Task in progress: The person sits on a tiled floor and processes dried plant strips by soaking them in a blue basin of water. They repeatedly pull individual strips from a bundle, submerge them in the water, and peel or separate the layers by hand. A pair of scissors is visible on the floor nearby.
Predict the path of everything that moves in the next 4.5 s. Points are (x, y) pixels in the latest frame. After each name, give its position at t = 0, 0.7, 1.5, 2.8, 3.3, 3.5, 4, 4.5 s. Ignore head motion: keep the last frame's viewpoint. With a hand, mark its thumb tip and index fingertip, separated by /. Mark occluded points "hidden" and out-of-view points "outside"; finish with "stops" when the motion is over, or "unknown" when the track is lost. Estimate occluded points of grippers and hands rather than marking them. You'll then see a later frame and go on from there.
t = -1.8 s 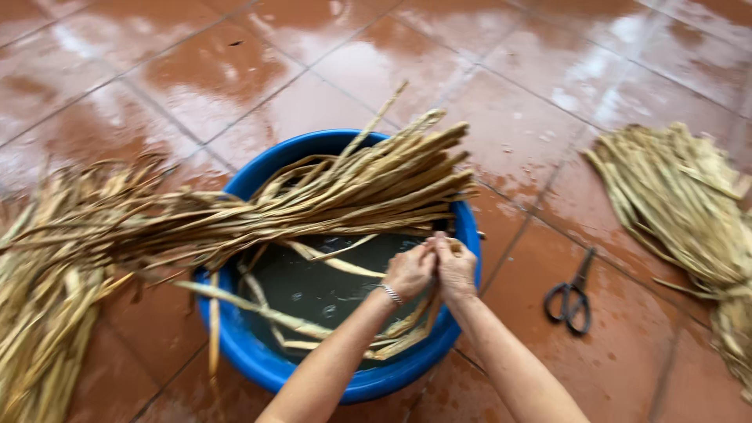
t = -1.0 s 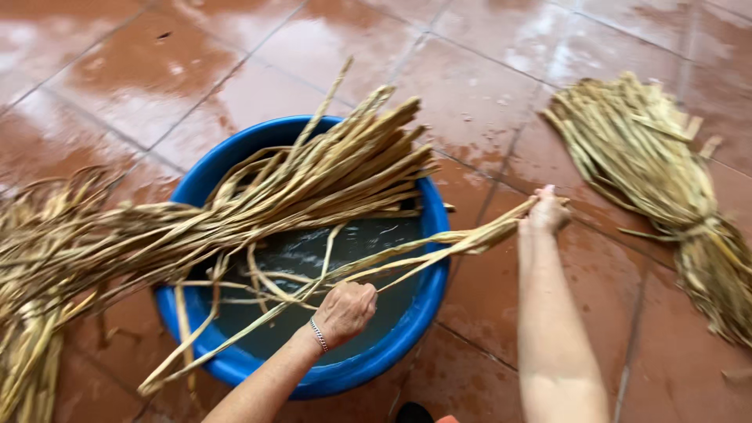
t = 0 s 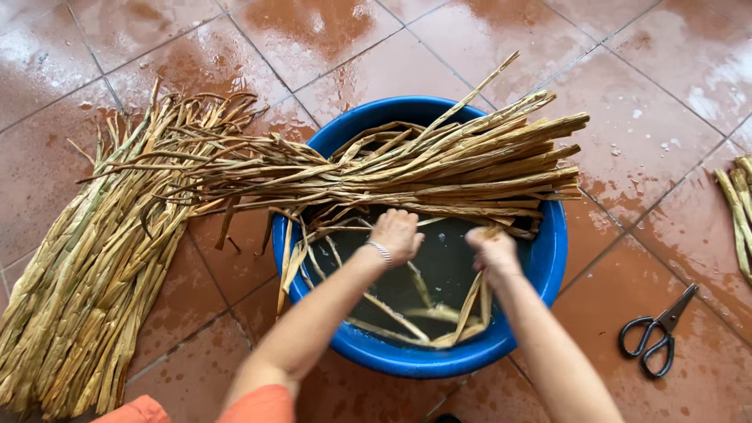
thick handful of plant strips: (452, 335) (441, 332) (430, 296) (447, 331) (448, 335) (441, 331) (432, 335) (442, 331)
left hand: (420, 238)/(410, 227) (394, 278)/(397, 280) (465, 266)/(459, 269) (433, 224)/(437, 214) (431, 220)/(432, 215) (429, 247)/(427, 248) (451, 253)/(454, 262) (465, 262)/(466, 279)
right hand: (469, 236)/(476, 236) (460, 236)/(455, 233) (518, 212)/(506, 218) (468, 238)/(466, 240) (473, 241)/(475, 245) (488, 233)/(482, 234) (455, 241)/(459, 242) (467, 232)/(467, 242)

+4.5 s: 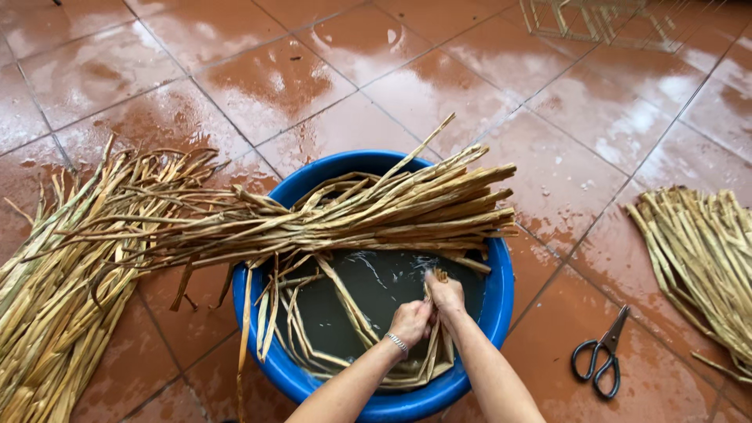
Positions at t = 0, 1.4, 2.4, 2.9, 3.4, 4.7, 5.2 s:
thick handful of plant strips: (411, 376) (419, 307) (481, 309) (448, 312) (469, 296) (412, 281) (399, 280)
left hand: (427, 303)/(430, 319) (458, 303)/(450, 306) (321, 295)/(325, 291) (415, 353)/(429, 282) (340, 306)/(340, 300) (323, 305)/(318, 310) (310, 284)/(311, 275)
right hand: (427, 273)/(428, 283) (533, 232)/(527, 236) (619, 255)/(608, 259) (569, 245)/(557, 250) (627, 263)/(622, 264) (413, 283)/(419, 285) (403, 283)/(411, 285)

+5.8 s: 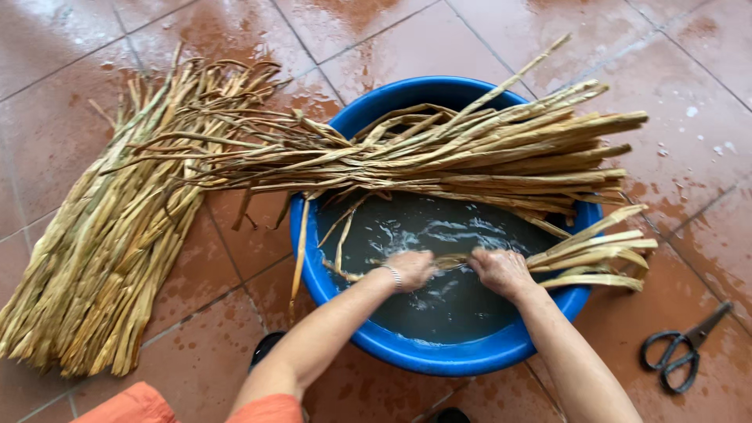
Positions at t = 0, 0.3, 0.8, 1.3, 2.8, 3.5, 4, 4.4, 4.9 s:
thick handful of plant strips: (470, 260) (474, 264) (488, 259) (431, 245) (389, 260) (384, 267) (371, 291) (377, 294) (451, 306)
left hand: (434, 270)/(425, 266) (388, 269)/(401, 247) (396, 252)/(386, 251) (327, 226)/(323, 221) (461, 268)/(456, 212) (481, 259)/(490, 228) (504, 265)/(504, 247) (504, 268)/(502, 245) (537, 190)/(529, 189)
right hand: (468, 261)/(478, 263) (440, 259)/(452, 261) (462, 263)/(456, 253) (500, 253)/(500, 251) (499, 263)/(493, 255) (501, 264)/(499, 228) (576, 215)/(533, 176) (562, 218)/(529, 183) (518, 241)/(506, 191)

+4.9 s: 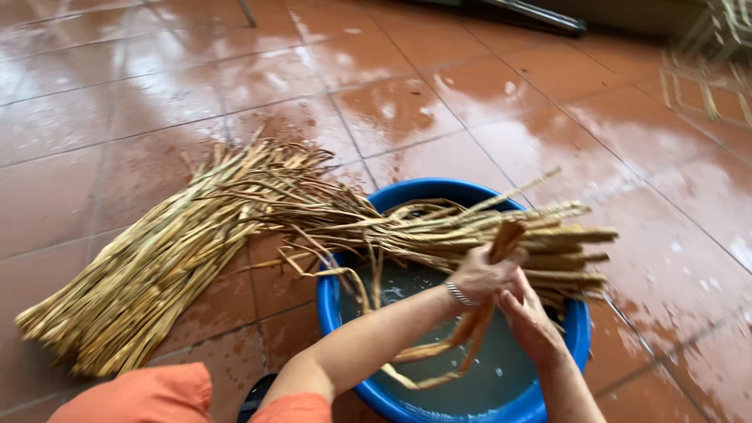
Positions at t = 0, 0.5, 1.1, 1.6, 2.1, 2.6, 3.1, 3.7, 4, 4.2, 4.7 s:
large bundle of dried plant strips: (429, 235) (429, 235) (429, 235) (429, 235) (429, 235) (429, 235) (396, 190) (395, 181) (398, 208) (395, 213) (392, 214)
thick handful of plant strips: (447, 347) (476, 259) (411, 181) (303, 108) (195, 201) hidden hidden hidden hidden hidden hidden
thin handful of plant strips: hidden hidden hidden hidden hidden hidden hidden hidden (398, 264) (418, 279) (380, 320)
left hand: (522, 258)/(517, 259) (511, 100)/(520, 122) outside/(314, 13) (70, 32)/(106, 45) (67, 259)/(94, 261) (111, 300)/(121, 300) (382, 225)/(388, 180) (371, 178)/(395, 171) (354, 233)/(382, 194) (375, 250)/(406, 215) (443, 321)/(440, 323)
right hand: (505, 291)/(499, 258) (473, 234)/(453, 240) (446, 252)/(446, 248) (468, 160)/(480, 156) (266, 147)/(258, 121) (412, 248)/(421, 268) (466, 251)/(459, 257) (479, 280)/(469, 276) (478, 306)/(476, 306) (478, 310)/(477, 315) (456, 310)/(451, 310)

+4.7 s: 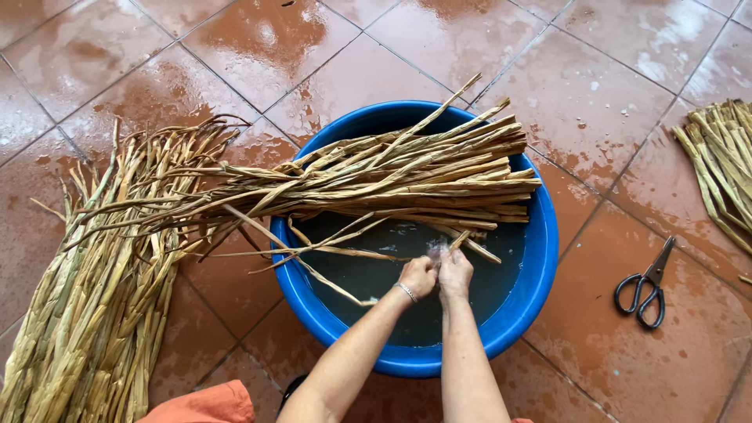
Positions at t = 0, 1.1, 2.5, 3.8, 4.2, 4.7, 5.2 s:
thin handful of plant strips: (382, 300) (367, 322) (518, 273) (409, 317) (414, 334) (406, 316) (455, 276)
left hand: (439, 266)/(436, 267) (431, 252)/(434, 265) (428, 295)/(416, 301) (385, 280)/(384, 277) (446, 245)/(445, 258) (455, 252)/(448, 259) (415, 294)/(404, 298)
right hand: (445, 247)/(440, 249) (435, 243)/(425, 246) (664, 186)/(659, 188) (470, 239)/(469, 239) (448, 243)/(446, 244) (476, 225)/(464, 227) (602, 213)/(589, 216)

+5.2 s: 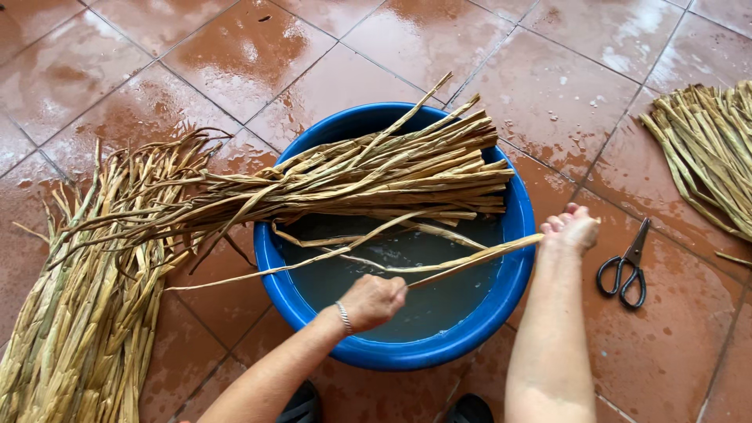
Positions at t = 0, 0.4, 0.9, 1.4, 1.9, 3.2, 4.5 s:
thin handful of plant strips: (441, 268) (411, 299) (407, 319) (401, 317) (410, 316) (395, 297) (414, 327)
left hand: (403, 289)/(393, 294) (379, 257)/(379, 243) (415, 253)/(415, 253) (399, 276)/(397, 276) (439, 240)/(439, 243) (292, 288)/(291, 287) (433, 247)/(431, 257)
right hand: (582, 205)/(569, 207) (478, 217)/(471, 221) (454, 234)/(451, 238) (458, 228)/(455, 225) (444, 237)/(437, 235) (490, 235)/(482, 238) (434, 238)/(439, 239)

